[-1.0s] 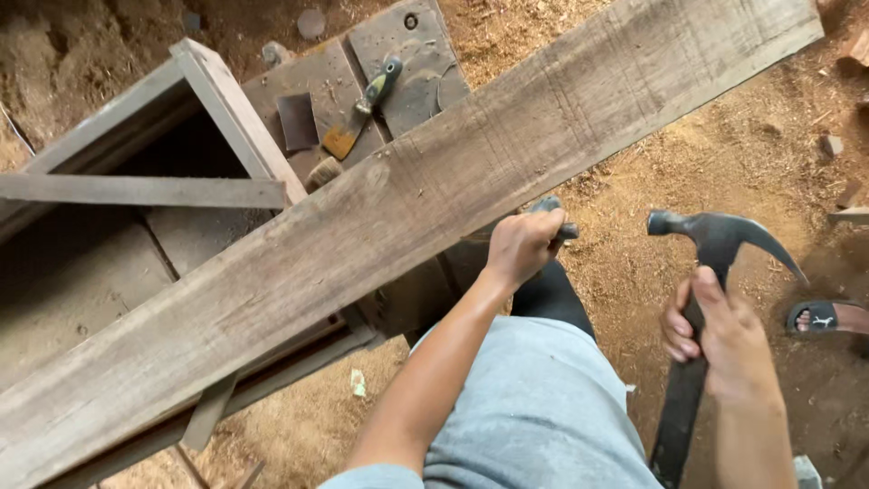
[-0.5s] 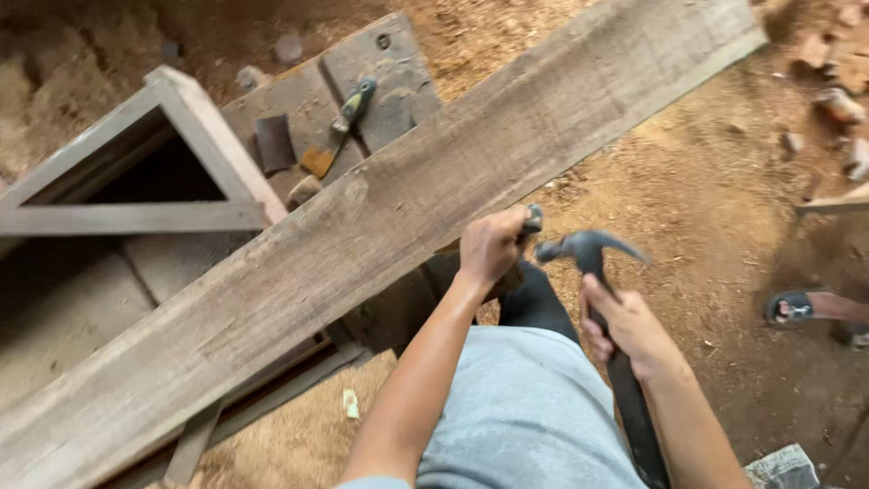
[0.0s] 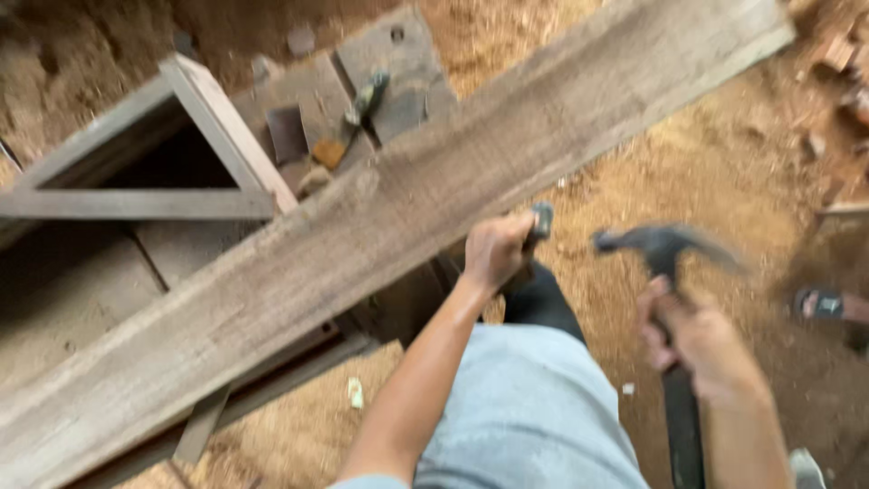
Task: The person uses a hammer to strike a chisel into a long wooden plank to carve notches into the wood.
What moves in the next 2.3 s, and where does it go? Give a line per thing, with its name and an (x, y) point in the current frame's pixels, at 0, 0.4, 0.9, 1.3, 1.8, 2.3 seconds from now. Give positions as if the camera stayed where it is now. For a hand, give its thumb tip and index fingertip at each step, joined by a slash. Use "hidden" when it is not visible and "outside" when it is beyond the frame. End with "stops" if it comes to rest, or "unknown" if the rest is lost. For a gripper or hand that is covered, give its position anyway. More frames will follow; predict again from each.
black claw hammer: (671, 326) (658, 330) (645, 317) (654, 308) (600, 324) (618, 331)
dark-handled chisel: (528, 230) (524, 231) (517, 240) (513, 242) (510, 242) (506, 243)
left hand: (539, 235)/(526, 232) (529, 240)/(520, 232) (526, 241)/(517, 230) (521, 244)/(516, 231) (516, 238)/(508, 236) (509, 244)/(501, 238)
right hand: (649, 280)/(639, 295) (633, 287)/(624, 316) (613, 280)/(612, 308) (630, 272)/(622, 300) (591, 276)/(590, 306) (589, 278)/(590, 308)

